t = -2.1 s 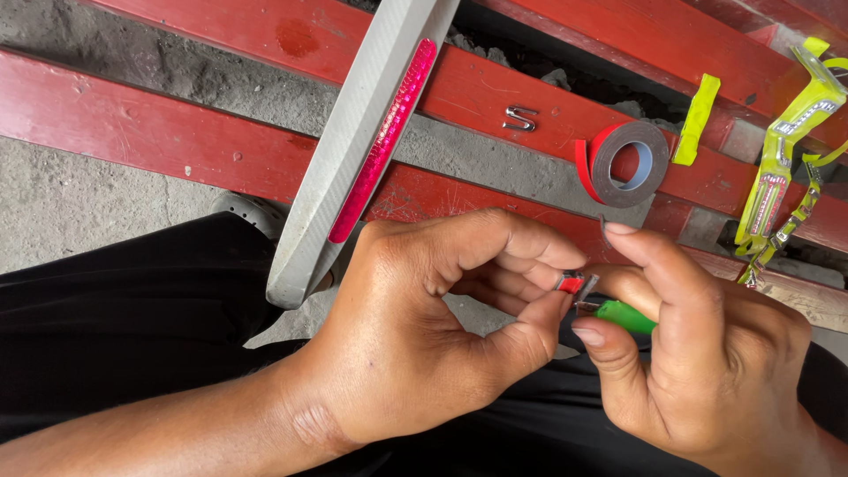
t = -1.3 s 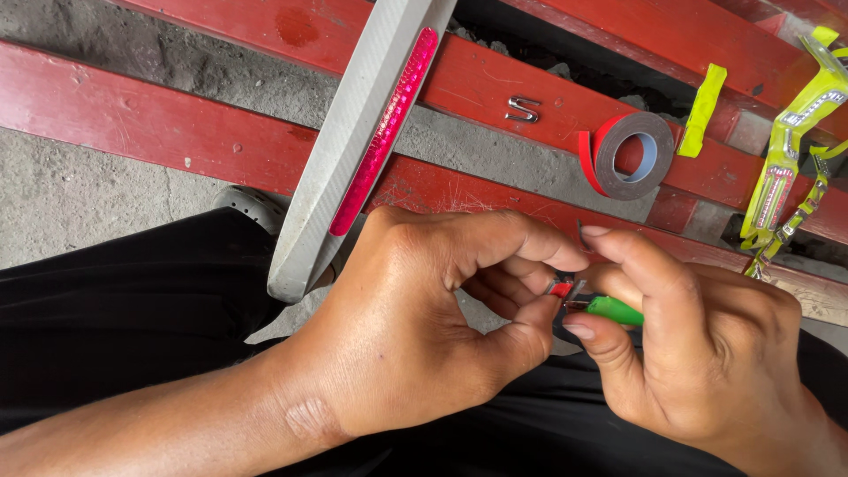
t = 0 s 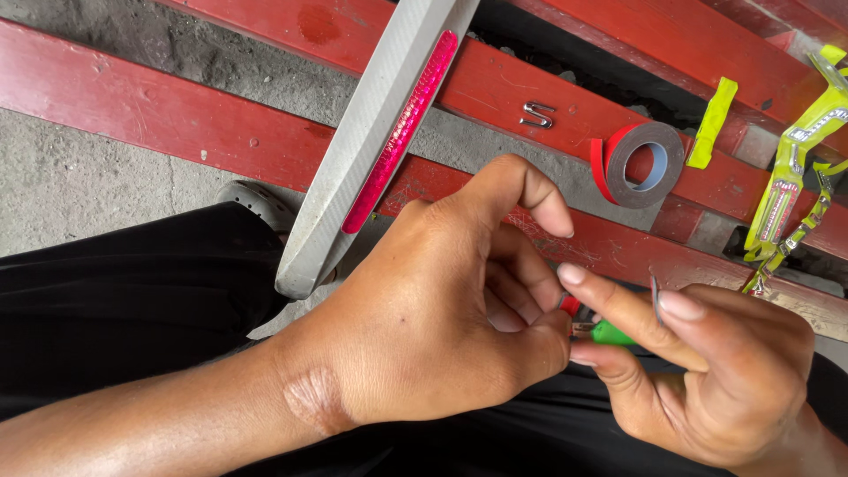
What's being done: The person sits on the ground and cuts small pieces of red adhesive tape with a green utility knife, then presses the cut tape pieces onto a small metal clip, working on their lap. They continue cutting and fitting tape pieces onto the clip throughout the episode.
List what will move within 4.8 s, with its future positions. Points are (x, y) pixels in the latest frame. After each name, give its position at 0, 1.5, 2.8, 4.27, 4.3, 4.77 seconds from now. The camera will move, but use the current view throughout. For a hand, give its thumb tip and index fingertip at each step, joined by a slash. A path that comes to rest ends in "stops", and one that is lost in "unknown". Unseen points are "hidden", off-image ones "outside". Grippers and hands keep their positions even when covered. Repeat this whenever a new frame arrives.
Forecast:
green utility knife: (615, 334) (728, 368) (647, 361) (646, 369) (646, 368) (648, 361)
small metal clip with red tape: (572, 306) (573, 250) (594, 322) (589, 332) stops
thin red tape strip: (655, 293) (799, 260) (776, 324) (811, 325) (810, 325) (809, 316)
left hand: (563, 342)/(553, 238) (556, 261)/(531, 220) (574, 342)/(547, 299) (572, 344)/(510, 324) stops
right hand: (573, 346)/(679, 277) (699, 347)/(804, 253) (599, 351)/(731, 280) (598, 354)/(785, 334) (598, 353)/(786, 335) (600, 348)/(678, 260)

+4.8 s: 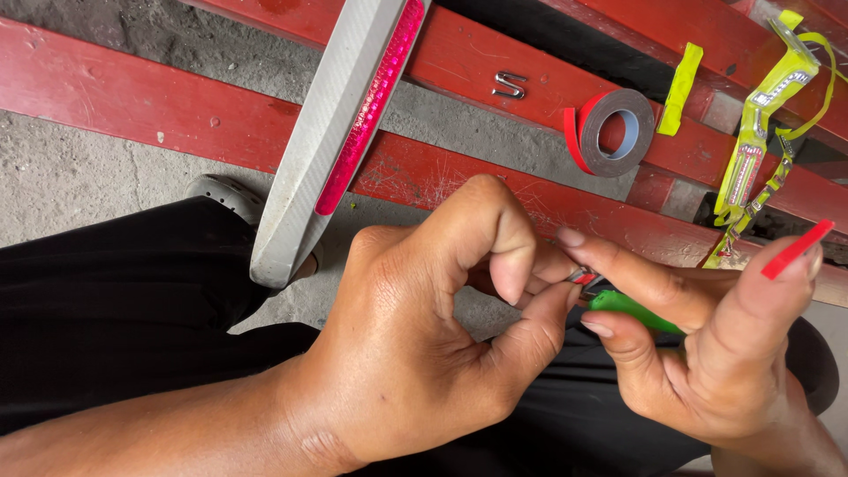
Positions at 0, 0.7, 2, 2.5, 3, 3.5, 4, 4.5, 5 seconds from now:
green utility knife: (640, 311) (640, 308) (647, 309) (642, 309) (645, 312) (613, 278) (670, 285) (648, 301) (653, 308)
small metal clip with red tape: (586, 278) (583, 281) (588, 279) (582, 280) (583, 286) (577, 271) (567, 248) (612, 282) (592, 254)
thin red tape strip: (798, 249) (801, 255) (793, 242) (767, 245) (768, 272) (754, 283) outside (715, 182) (715, 175)
left hand: (564, 294)/(502, 281) (565, 300)/(504, 284) (567, 291)/(497, 281) (564, 295)/(494, 286) (565, 303)/(496, 295) (555, 287)/(487, 272) (540, 253)/(487, 216) (588, 292)/(542, 258) (568, 260)/(540, 234)
right hand: (591, 305)/(667, 205) (592, 292)/(753, 204) (593, 303)/(715, 212) (593, 303)/(760, 228) (597, 295)/(760, 253) (607, 269)/(775, 245) (635, 275)/outside (581, 305)/(739, 180) (596, 319)/(741, 174)

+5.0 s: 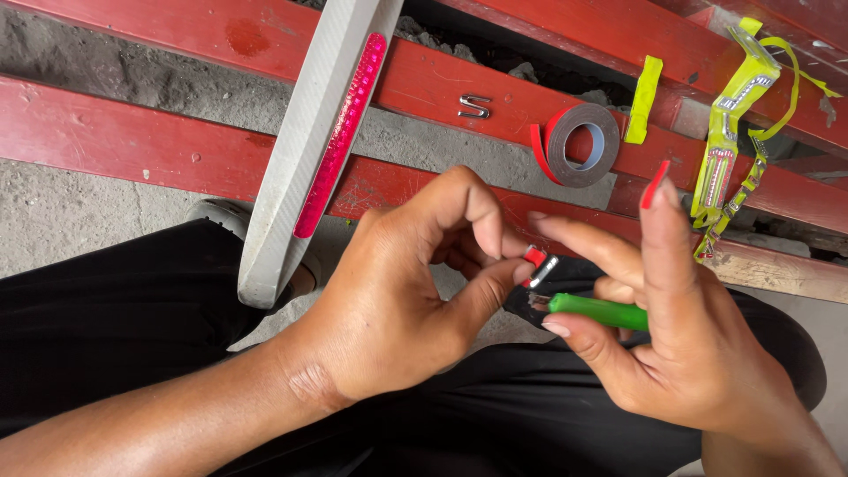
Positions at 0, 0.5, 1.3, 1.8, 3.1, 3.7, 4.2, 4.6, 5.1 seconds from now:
green utility knife: (607, 313) (587, 302) (615, 313) (654, 280) (671, 260) (659, 267) stops
small metal clip with red tape: (539, 265) (520, 228) (501, 217) (524, 232) (563, 214) (572, 206) stops
thin red tape strip: (655, 184) (603, 191) (581, 247) (578, 254) (625, 196) (597, 217) (603, 217) stops
left hand: (520, 271)/(489, 248) (501, 239)/(460, 204) (479, 235)/(475, 193) (509, 248)/(520, 200) (536, 236)/(553, 193) (544, 241)/(565, 196) (550, 234)/(567, 191) stops
right hand: (562, 326)/(671, 183) (548, 314)/(621, 185) (631, 324)/(596, 231) (634, 255)/(594, 249) (619, 247)/(631, 209) (622, 246)/(600, 230) (634, 244)/(609, 227) stops

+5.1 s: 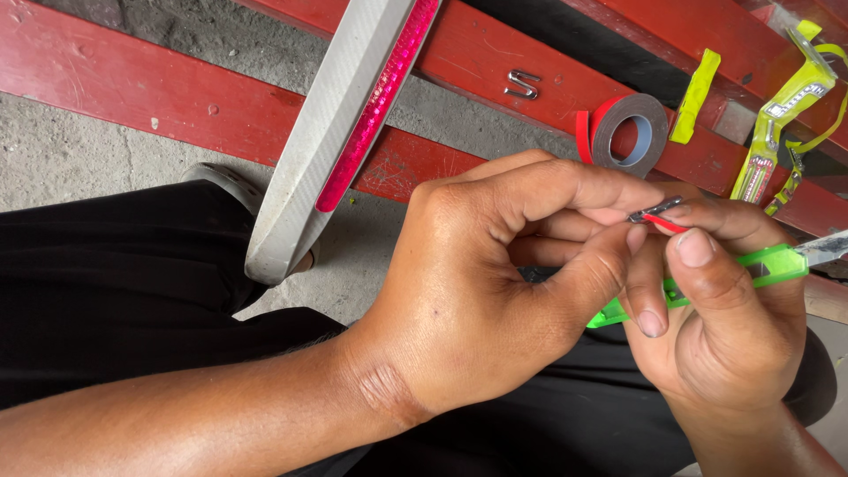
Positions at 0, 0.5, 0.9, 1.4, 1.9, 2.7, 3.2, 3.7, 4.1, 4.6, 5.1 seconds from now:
small metal clip with red tape: (653, 211) (653, 209) (658, 208) (660, 215) (648, 221) (642, 219) (638, 219) (637, 219) (632, 220) (632, 218) (641, 216)
thin red tape strip: (665, 223) (662, 220) (659, 225) (651, 233) (642, 237) (637, 233) (636, 234) (634, 234) (632, 235) (632, 232) (639, 237)
left hand: (629, 235)/(658, 192) (624, 252)/(648, 196) (612, 234)/(638, 207) (621, 223)/(656, 208) (611, 227)/(643, 217) (604, 222)/(636, 208) (599, 223)/(633, 213) (598, 220)/(635, 211) (593, 221)/(630, 212) (594, 229)/(621, 219) (603, 240)/(622, 223)
right hand: (702, 254)/(672, 238) (695, 251)/(671, 235) (689, 253)/(668, 234) (683, 256)/(670, 228) (683, 259)/(660, 228) (680, 253)/(657, 226) (677, 254)/(654, 224) (673, 252)/(651, 223) (673, 252)/(650, 227) (669, 251)/(648, 230) (661, 259)/(645, 241)

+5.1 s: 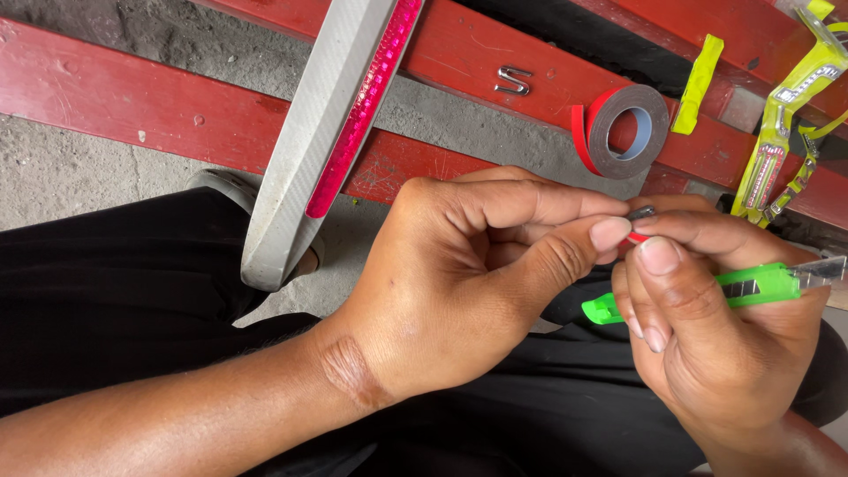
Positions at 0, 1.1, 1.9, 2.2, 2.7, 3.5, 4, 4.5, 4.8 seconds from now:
green utility knife: (721, 289) (709, 317) (701, 315) (705, 314) (710, 322) (694, 297) (569, 279) (470, 274) (471, 279)
small metal clip with red tape: (637, 216) (633, 233) (615, 251) (616, 250) (626, 258) (617, 237) hidden hidden hidden
thin red tape strip: (637, 237) (639, 241) (623, 249) (626, 252) (624, 262) (620, 246) hidden hidden hidden
left hand: (597, 242)/(618, 224) (597, 243)/(612, 222) (604, 245)/(621, 215) (592, 254)/(604, 229) (596, 271)/(620, 247) (571, 270)/(610, 230) (511, 224)/(543, 204) (229, 195)/(271, 190) (182, 197)/(215, 182)
right hand: (663, 259)/(645, 241) (631, 259)/(698, 223) (625, 264)/(644, 226) (629, 266)/(648, 231) (629, 272)/(649, 231) (629, 263)/(604, 253) (541, 220)/(527, 216) (456, 278)/(458, 272) (426, 178)/(432, 170)

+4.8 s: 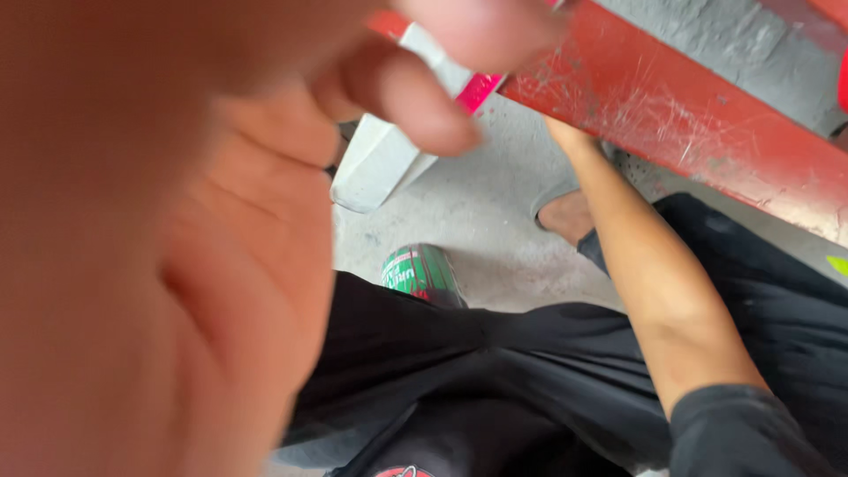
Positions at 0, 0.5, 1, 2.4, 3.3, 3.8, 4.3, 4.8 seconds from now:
green utility knife: (579, 233) (603, 253) (640, 285) outside outside outside outside outside
left hand: (342, 86)/(408, 66) (330, 1)/outside (626, 292)/(684, 227) outside unknown
right hand: (525, 96)/(533, 86) (519, 46)/(524, 30) (566, 272)/(547, 256) outside/(834, 267) outside/(804, 291) outside outside outside

